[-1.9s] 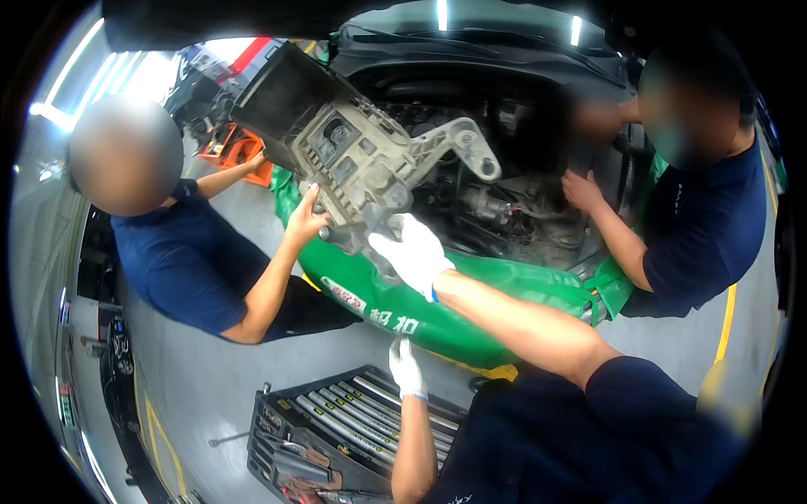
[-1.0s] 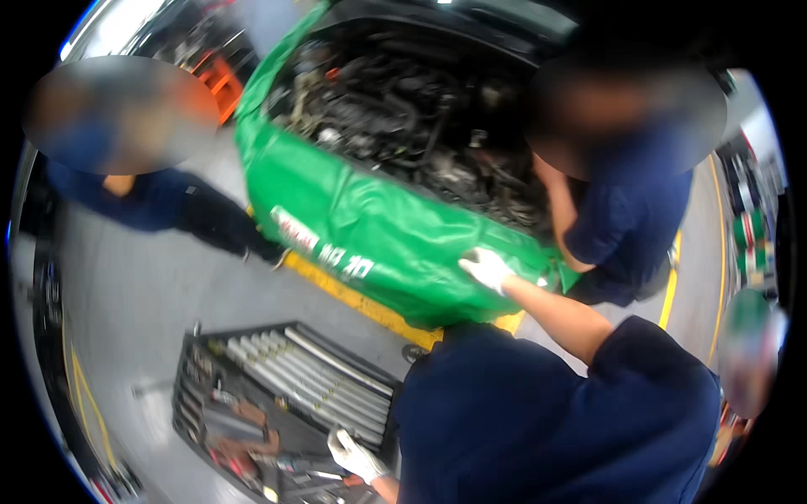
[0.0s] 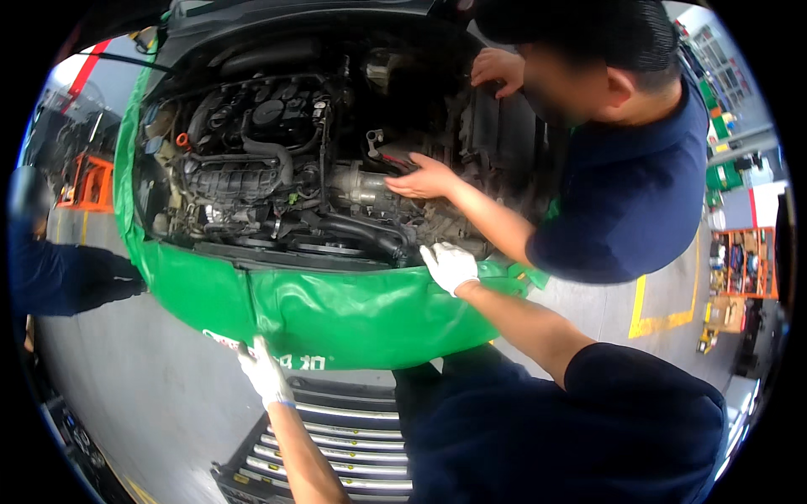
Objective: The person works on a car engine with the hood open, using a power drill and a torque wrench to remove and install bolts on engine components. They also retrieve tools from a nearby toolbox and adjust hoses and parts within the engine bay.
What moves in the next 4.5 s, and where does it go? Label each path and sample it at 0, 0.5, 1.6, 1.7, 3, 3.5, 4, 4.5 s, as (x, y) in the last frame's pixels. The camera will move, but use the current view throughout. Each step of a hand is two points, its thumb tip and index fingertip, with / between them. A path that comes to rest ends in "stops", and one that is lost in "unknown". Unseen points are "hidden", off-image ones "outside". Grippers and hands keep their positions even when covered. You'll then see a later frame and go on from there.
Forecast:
left hand: (255, 337)/(241, 340) (246, 257)/(225, 281) (241, 258)/(228, 282) stops

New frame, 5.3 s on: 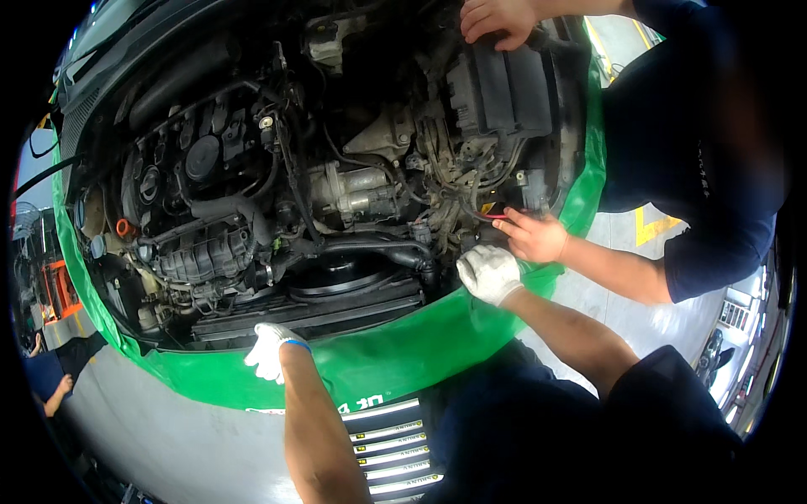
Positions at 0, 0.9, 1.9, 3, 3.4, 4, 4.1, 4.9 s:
left hand: (257, 329)/(255, 358) (259, 332)/(256, 361) (260, 331)/(257, 361) (256, 324)/(254, 353) (259, 331)/(260, 360) (259, 328)/(258, 358) (259, 328)/(259, 357) (235, 319)/(224, 350)
right hand: (460, 265)/(470, 264) (396, 192)/(393, 180) (393, 189)/(388, 182) (390, 191)/(387, 185) (392, 195)/(386, 181) (393, 191)/(388, 182) (391, 189)/(382, 180) (383, 188)/(375, 180)

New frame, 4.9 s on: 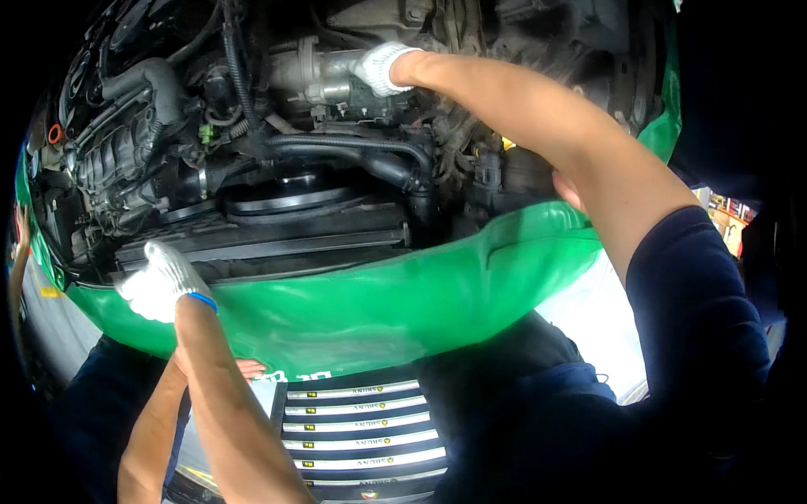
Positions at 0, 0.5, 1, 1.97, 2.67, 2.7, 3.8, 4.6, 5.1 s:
left hand: (148, 244)/(135, 287) (165, 212)/(155, 214) (166, 215)/(159, 216) (174, 211)/(168, 213) (174, 207)/(166, 208) (174, 207)/(166, 207) (168, 203)/(162, 204) (402, 497)/(394, 499) (480, 492)/(475, 497)
right hand: (376, 82)/(367, 73) (381, 89)/(355, 68) (382, 92)/(359, 74) (391, 86)/(385, 67) (396, 80)/(375, 61) (397, 78)/(375, 59) (372, 98)/(369, 81) (338, 231)/(294, 183) (438, 388)/(414, 379)

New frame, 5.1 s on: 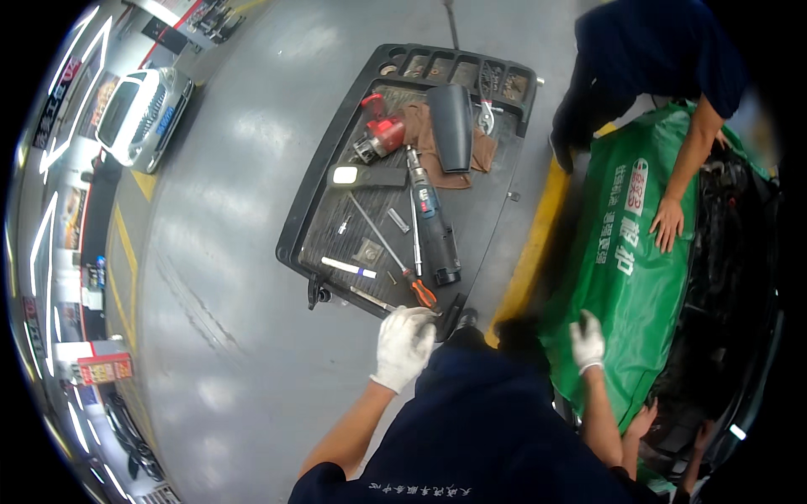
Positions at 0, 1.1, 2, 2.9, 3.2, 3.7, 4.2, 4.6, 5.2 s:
blue and black cordless ratchet: (431, 219) (431, 219) (431, 219) (523, 330) (542, 353) (604, 313) (603, 379) (612, 398) (618, 393)
long chrome socket extension bar: (415, 229) (415, 229) (415, 229) (417, 211) (412, 206) (546, 291) (601, 338) (616, 375) hidden
short chrome socket: (419, 270) (419, 270) (419, 270) (424, 267) (395, 254) (491, 323) hidden hidden hidden
left hand: (429, 326)/(431, 318) (515, 205)/(518, 175) (479, 230)/(485, 217) (429, 209)/(407, 199) (422, 195)/(419, 196) (520, 309)/(524, 299) (634, 313)/(634, 293) (652, 347)/(643, 339) (658, 329)/(644, 308)
right hand: (575, 324)/(584, 310) (519, 183)/(514, 185) (451, 278)/(460, 243) (501, 406)/(509, 339) (516, 423)/(519, 353) (565, 380)/(594, 320) (574, 442)/(605, 391) (583, 452)/(615, 414) (593, 446)/(621, 410)

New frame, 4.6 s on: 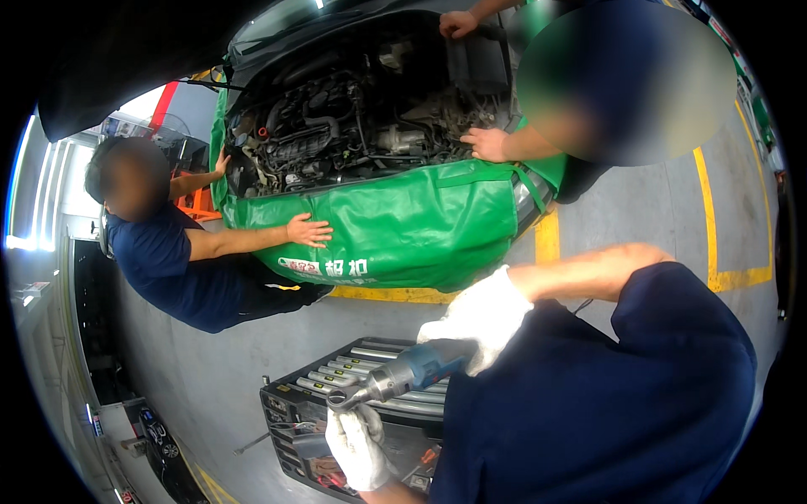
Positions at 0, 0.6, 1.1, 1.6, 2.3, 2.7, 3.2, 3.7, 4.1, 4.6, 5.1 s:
blue and black cordless ratchet: (416, 368) (410, 361) (410, 369) (413, 363) (397, 408) (390, 420) (409, 370) (438, 391) (433, 371) (466, 340) (442, 385)
long chrome socket extension bar: (368, 435) hidden hidden (355, 422) hidden hidden (350, 450) (376, 453) (375, 283) (403, 311) (399, 397)
left hand: (340, 406)/(349, 386) (328, 405)/(334, 383) (333, 409)/(337, 400) (299, 428)/(355, 382) (333, 441)/(340, 425) (325, 470)/(314, 452) outside/(329, 495) (349, 493)/(329, 482) outside (394, 490)/(385, 486) (380, 454)/(370, 448)
right hand: (477, 373)/(435, 344) (470, 359)/(430, 334) (469, 364)/(418, 338) (471, 370)/(426, 342) (459, 390)/(404, 377) (445, 407)/(401, 393) (444, 407)/(376, 368) (421, 433)/(403, 424) (518, 266)/(509, 257) (462, 272)/(451, 265) (455, 381)/(440, 367)

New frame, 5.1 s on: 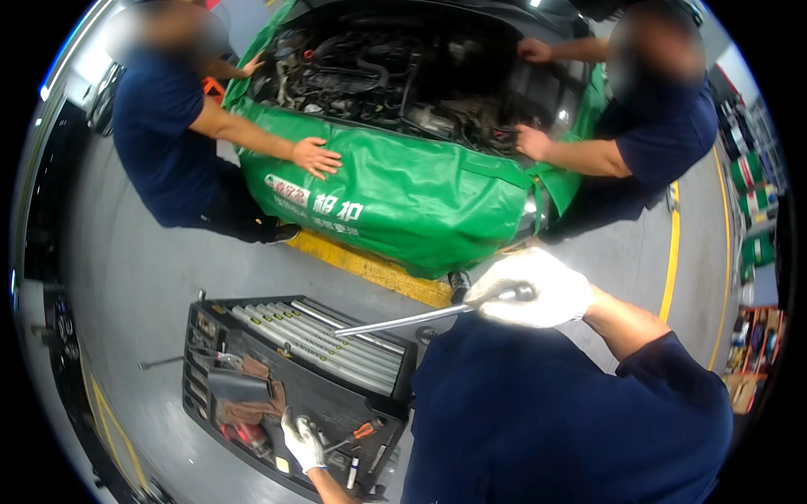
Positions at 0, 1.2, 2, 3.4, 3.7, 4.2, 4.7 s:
blue and black cordless ratchet: (498, 295) (542, 289) (529, 197) (511, 207) (522, 211) (507, 155) (504, 163)
long chrome socket extension bar: (416, 319) (433, 325) (428, 180) (482, 163) (479, 143) (476, 120) (481, 128)
deep chrome socket: hidden (313, 345) (360, 123) hidden hidden hidden hidden
left hand: (300, 421)/(290, 411) (308, 350)/(289, 327) (297, 136)/(299, 147) (468, 137)/(483, 136) (492, 151)/(508, 152) (485, 110)/(496, 113) (493, 124)/(502, 128)
right hand: (487, 312)/(471, 295) (518, 306)/(511, 294) (503, 198)/(497, 178) (506, 229)/(520, 209) (506, 229)/(522, 221) (492, 171)/(503, 162) (484, 174)/(496, 166)

